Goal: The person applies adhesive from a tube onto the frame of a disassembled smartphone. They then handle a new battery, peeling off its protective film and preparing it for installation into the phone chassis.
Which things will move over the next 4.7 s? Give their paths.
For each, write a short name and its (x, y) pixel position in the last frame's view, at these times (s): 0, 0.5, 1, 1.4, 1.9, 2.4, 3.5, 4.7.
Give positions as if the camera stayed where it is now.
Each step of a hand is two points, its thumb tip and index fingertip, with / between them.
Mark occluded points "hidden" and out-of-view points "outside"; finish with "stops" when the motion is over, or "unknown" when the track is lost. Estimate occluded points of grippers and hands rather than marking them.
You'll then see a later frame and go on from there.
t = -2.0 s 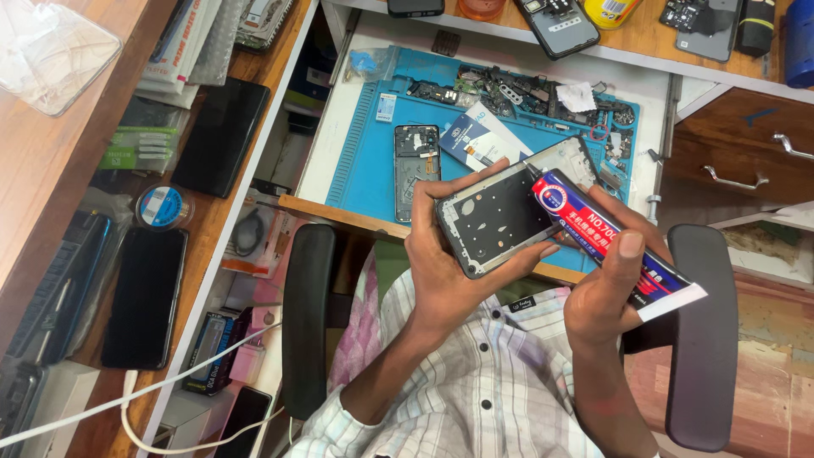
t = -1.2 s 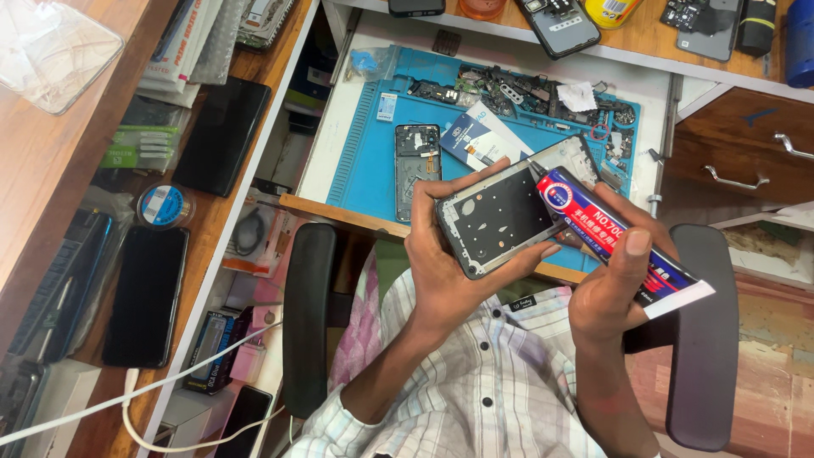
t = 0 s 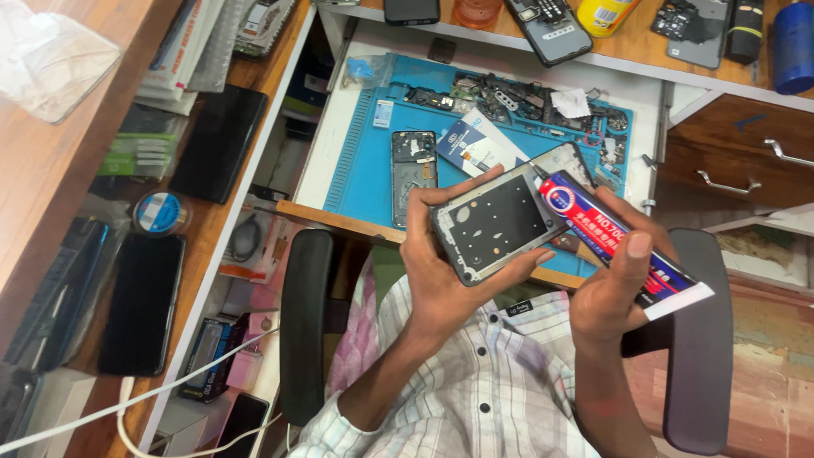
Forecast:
red and blue adhesive tube: (618, 242) (618, 242) (620, 241) (621, 240) (620, 240) (624, 238) (626, 237) (634, 233)
right hand: (643, 233)/(603, 206) (642, 236)/(606, 204) (644, 232)/(612, 199) (647, 231)/(608, 202) (646, 232)/(606, 202) (647, 230)/(612, 203) (652, 229)/(616, 201) (659, 227)/(620, 206)

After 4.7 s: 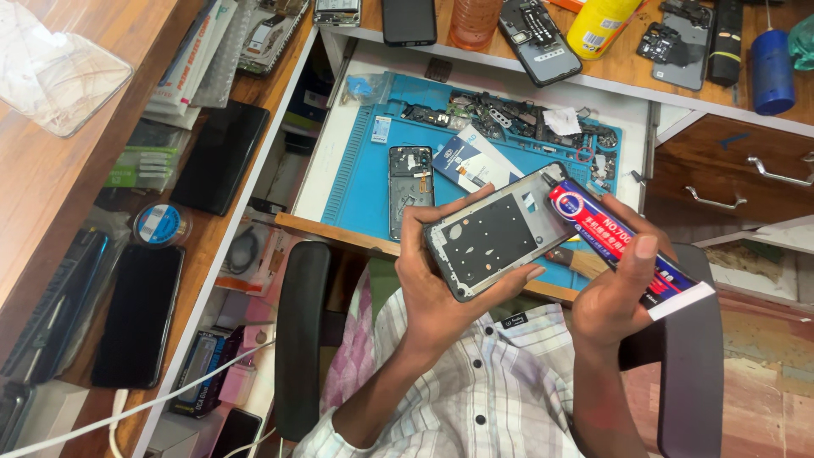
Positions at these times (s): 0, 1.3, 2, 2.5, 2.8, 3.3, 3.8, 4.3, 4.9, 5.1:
grey and black smartphone frame: (501, 232) (449, 223) (450, 244) (492, 274) (523, 271) (502, 259) (449, 245) (457, 236) (456, 240) (452, 242)
red and blue adhesive tube: (623, 246) (567, 235) (531, 237) (529, 240) (535, 235) (543, 227) (584, 247) (624, 242) (595, 241) (590, 244)
left hand: (532, 269)/(461, 217) (453, 319)/(418, 146) (481, 253)/(359, 187) (526, 323)/(341, 223) (548, 324)/(379, 220) (524, 305)/(437, 198) (521, 291)/(454, 185) (513, 289)/(477, 177) (534, 276)/(458, 183) (531, 278)/(457, 193)
right hand: (647, 240)/(610, 219) (634, 242)/(574, 201) (591, 230)/(520, 209) (564, 229)/(498, 220) (561, 243)/(512, 219) (580, 219)/(516, 206) (643, 259)/(575, 215) (702, 251)/(611, 219) (645, 245)/(596, 204) (632, 247)/(587, 213)

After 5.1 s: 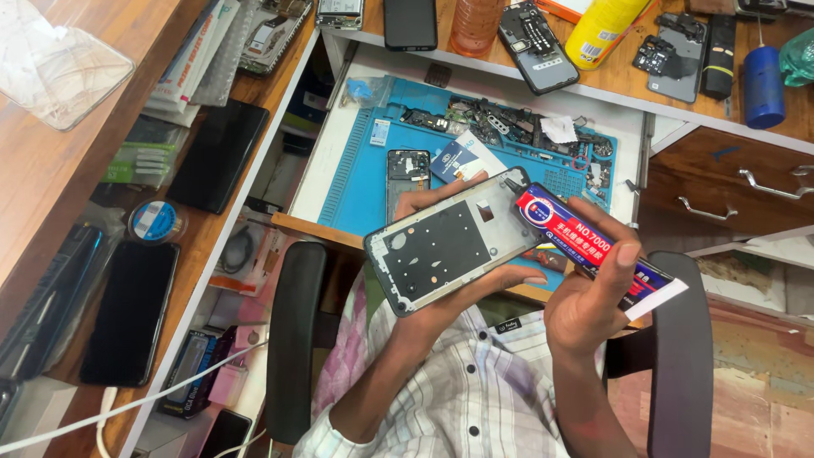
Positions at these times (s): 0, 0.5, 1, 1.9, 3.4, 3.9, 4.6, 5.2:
right hand: (635, 249)/(590, 214) (620, 253)/(580, 222) (616, 252)/(570, 219) (620, 253)/(573, 221) (620, 253)/(573, 225) (621, 254)/(575, 223) (624, 249)/(579, 220) (622, 253)/(583, 219)

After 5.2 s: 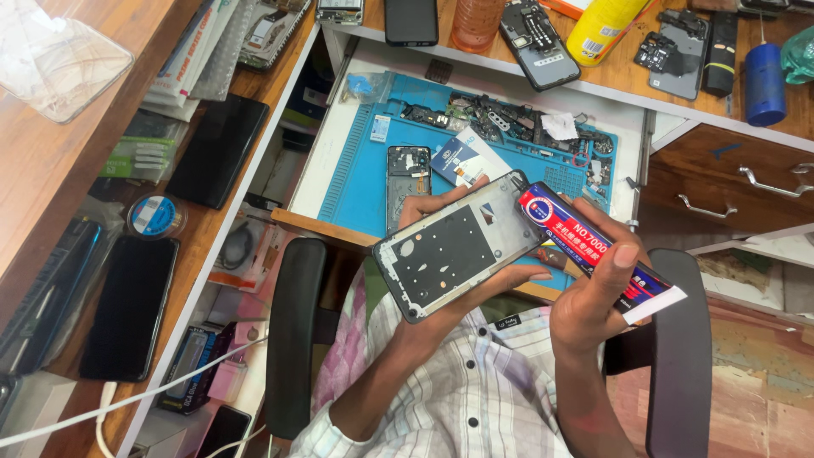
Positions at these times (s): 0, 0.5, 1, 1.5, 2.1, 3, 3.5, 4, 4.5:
left hand: (540, 280)/(462, 197) (541, 279)/(465, 197) (544, 280)/(464, 196) (541, 275)/(459, 196) (540, 271)/(463, 197) (539, 268)/(468, 202) (539, 271)/(470, 197) (539, 271)/(469, 204) (541, 269)/(480, 199)

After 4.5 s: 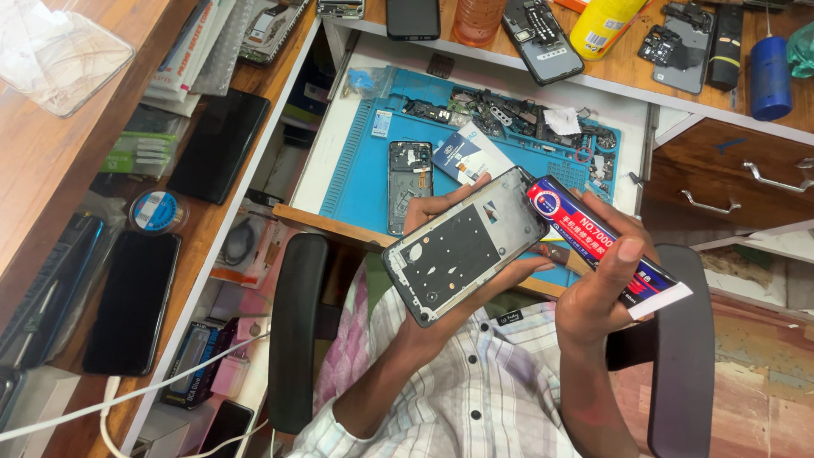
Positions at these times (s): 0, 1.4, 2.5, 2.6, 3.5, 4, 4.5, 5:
grey and black smartphone frame: (464, 246) (478, 254) (471, 251) (470, 254) (500, 240) (504, 292) (476, 271) (484, 269)
red and blue adhesive tube: (602, 244) (601, 197) (647, 233) (645, 203) (590, 213) (564, 225) (611, 232) (543, 280)
left hand: (540, 266)/(479, 195) (550, 292)/(483, 210) (535, 284)/(465, 203) (538, 293)/(465, 204) (490, 325)/(481, 207) (436, 218)/(507, 193) (416, 208)/(484, 180) (421, 196)/(492, 180)
right hand: (635, 244)/(590, 213) (547, 230)/(600, 164) (681, 243)/(652, 198) (694, 229)/(647, 189) (641, 199)/(570, 195) (613, 219)/(542, 205) (633, 239)/(597, 207) (525, 283)/(550, 234)

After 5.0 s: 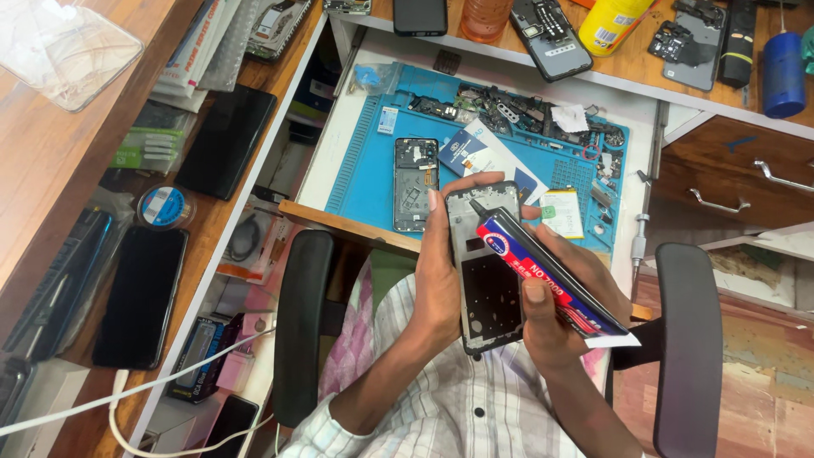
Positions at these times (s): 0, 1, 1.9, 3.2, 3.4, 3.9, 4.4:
red and blue adhesive tube: (547, 279) (535, 263) (537, 263) (549, 263) stops
right hand: (529, 281)/(555, 232) (519, 257)/(524, 222) (522, 257)/(528, 219) (535, 252)/(540, 219) stops

